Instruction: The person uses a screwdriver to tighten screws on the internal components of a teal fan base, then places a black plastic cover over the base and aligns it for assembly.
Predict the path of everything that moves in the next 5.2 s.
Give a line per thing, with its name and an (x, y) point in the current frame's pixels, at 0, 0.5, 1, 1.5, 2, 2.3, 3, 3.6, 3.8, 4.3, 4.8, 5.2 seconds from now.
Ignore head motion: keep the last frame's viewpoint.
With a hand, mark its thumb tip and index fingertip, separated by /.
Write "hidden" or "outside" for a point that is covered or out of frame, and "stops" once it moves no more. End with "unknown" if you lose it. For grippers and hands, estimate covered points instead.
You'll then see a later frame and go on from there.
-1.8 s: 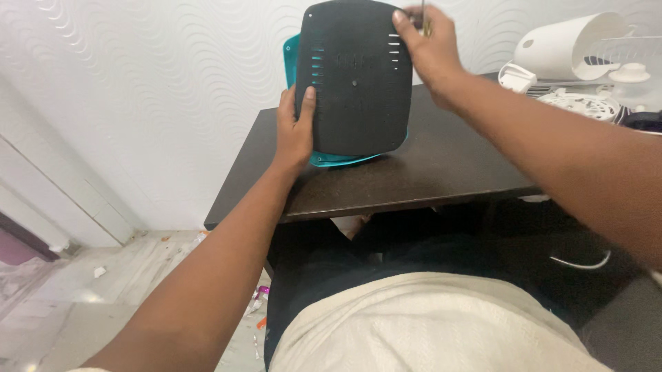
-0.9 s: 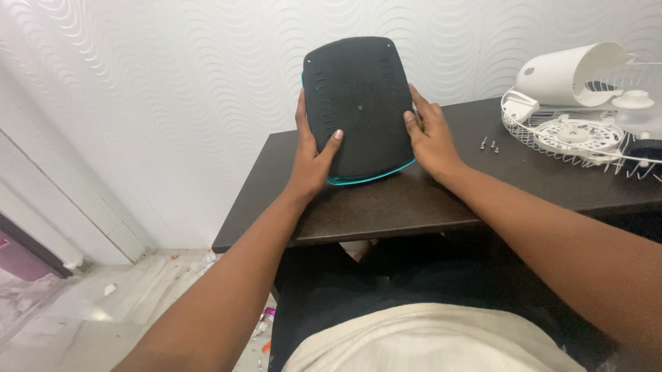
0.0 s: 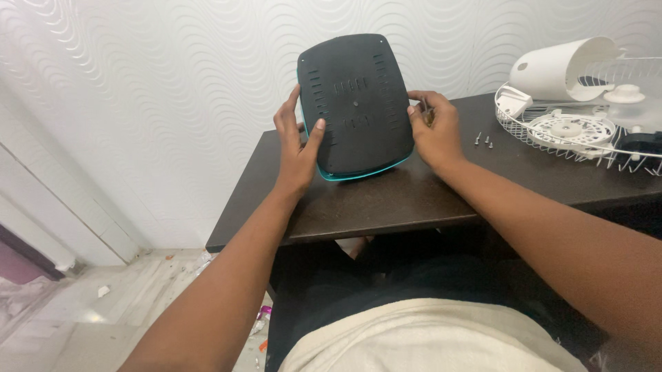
black plastic vented cover: (356, 103) (357, 107) (354, 108) (350, 109) (356, 113) (356, 111) (346, 111) (352, 116) (357, 128) (357, 122) (365, 121) (346, 98)
teal fan base: (355, 110) (357, 111) (354, 110) (350, 113) (351, 96) (350, 96) (346, 113) (350, 118) (349, 117) (360, 120) (361, 118) (344, 100)
yellow-handled screwdriver: (428, 114) (428, 116) (426, 115) (413, 124) (419, 117) (417, 117) (411, 125) (403, 58) (402, 62) (404, 60) (415, 62) (411, 113)
left hand: (321, 120)/(296, 87) (315, 118)/(298, 88) (325, 126)/(297, 89) (327, 125)/(294, 106) (341, 139)/(316, 103) (316, 117)/(316, 103) (315, 115)/(310, 106) (311, 99)/(303, 96) (316, 82)/(304, 69) (330, 58)/(303, 77) (314, 114)/(307, 109) (299, 101)/(307, 115)
right hand: (410, 109)/(409, 95) (408, 109)/(408, 96) (407, 109)/(408, 96) (391, 125)/(400, 97) (393, 129)/(402, 97) (395, 128)/(403, 93) (388, 121)/(392, 89) (384, 51)/(382, 81) (380, 56)/(379, 77) (390, 50)/(395, 83) (400, 46)/(408, 84) (394, 102)/(399, 114)

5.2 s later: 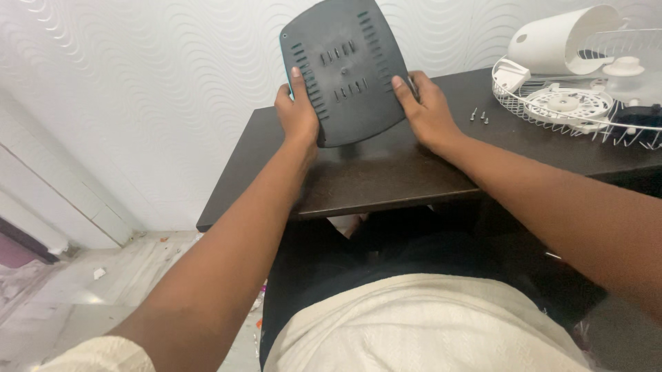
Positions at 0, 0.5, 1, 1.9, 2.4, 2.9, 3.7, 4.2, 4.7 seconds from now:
black plastic vented cover: (344, 71) (354, 74) (365, 77) (370, 79) (370, 88) (365, 76) (374, 82) (365, 83) (387, 7)
teal fan base: (342, 73) (355, 79) (365, 82) (369, 71) (368, 77) (366, 80) (372, 77) (360, 77) (355, 89)
yellow-handled screwdriver: (413, 87) (423, 92) (430, 84) (451, 14) (446, 27) (443, 43) (450, 34) (430, 27) (473, 53)
left hand: (296, 73)/(304, 89) (348, 108)/(329, 88) (357, 119)/(336, 85) (343, 83)/(324, 57) (335, 61)/(331, 37) (341, 73)/(320, 58) (341, 112)/(321, 84) (332, 99)/(317, 94) (296, 96)/(319, 101)
right hand: (395, 75)/(400, 89) (387, 92)/(403, 114) (400, 76)/(404, 89) (401, 36)/(419, 25) (401, 56)/(407, 23) (406, 18)/(410, 15) (416, 45)/(435, 21) (400, 47)/(421, 28) outside

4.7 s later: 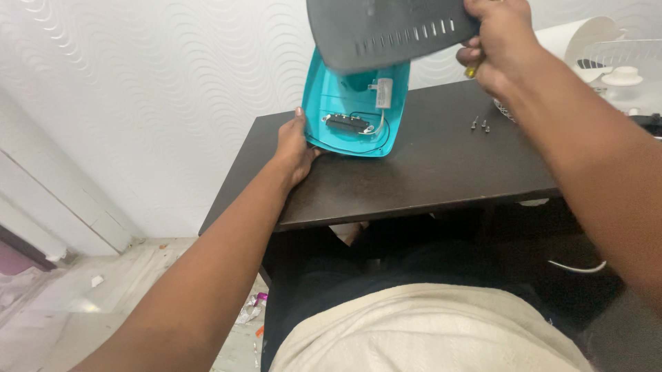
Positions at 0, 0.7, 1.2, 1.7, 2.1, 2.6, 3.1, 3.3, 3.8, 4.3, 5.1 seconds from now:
black plastic vented cover: (388, 23) (362, 42) (373, 71) (367, 91) (367, 92) (366, 91) (359, 81) (361, 92) (364, 97) (354, 93) (353, 92)
teal fan base: (357, 101) (372, 115) (367, 98) (364, 94) (366, 95) (366, 95) (357, 78) (358, 86) (362, 88) (352, 90) (353, 94)
yellow-handled screwdriver: (473, 66) (473, 42) hidden hidden hidden (420, 16) (433, 58) (435, 62) (439, 68) (420, 109) (421, 113)
left hand: (298, 108)/(321, 113) (327, 124)/(321, 109) (300, 104)/(332, 109) (297, 100)/(334, 113) (343, 117)/(342, 121) (348, 122)/(345, 121) (347, 111)/(324, 88) (337, 77)/(316, 60) (348, 87)/(320, 54) (332, 72)/(313, 52) (347, 125)/(330, 108)
right hand: (454, 1)/(457, 9) (429, 35)/(432, 38) (406, 2)/(412, 6) (387, 23)/(389, 20) (378, 19)/(379, 16) (396, 13)/(407, 3) (392, 66)/(401, 39) (397, 76)/(401, 44) (399, 91)/(408, 48) (390, 124)/(396, 116) (396, 116)/(403, 128)

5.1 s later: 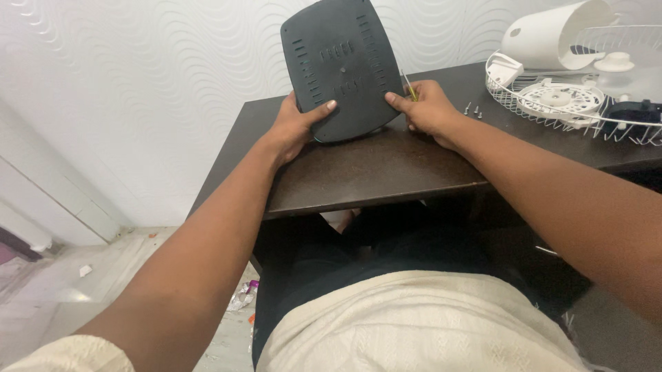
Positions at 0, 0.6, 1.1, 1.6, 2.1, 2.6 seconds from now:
teal fan base: (342, 72) (346, 72) (338, 70) (340, 70) (333, 71) (327, 71)
yellow-handled screwdriver: (412, 92) (449, 76) (490, 85) (478, 85) (360, 120) (357, 113)
small metal screw: (480, 116) (480, 116) (480, 116) (474, 108) (346, 141) (333, 126)
left hand: (336, 104)/(320, 87) (344, 118)/(320, 89) (340, 115)/(315, 88) (339, 113)/(316, 91) (319, 98)/(313, 89) (319, 99)/(318, 94)
right hand: (387, 95)/(394, 108) (428, 74)/(428, 84) (483, 114)/(488, 102) (474, 109)/(477, 102) (347, 140)/(349, 134) (338, 128)/(338, 124)

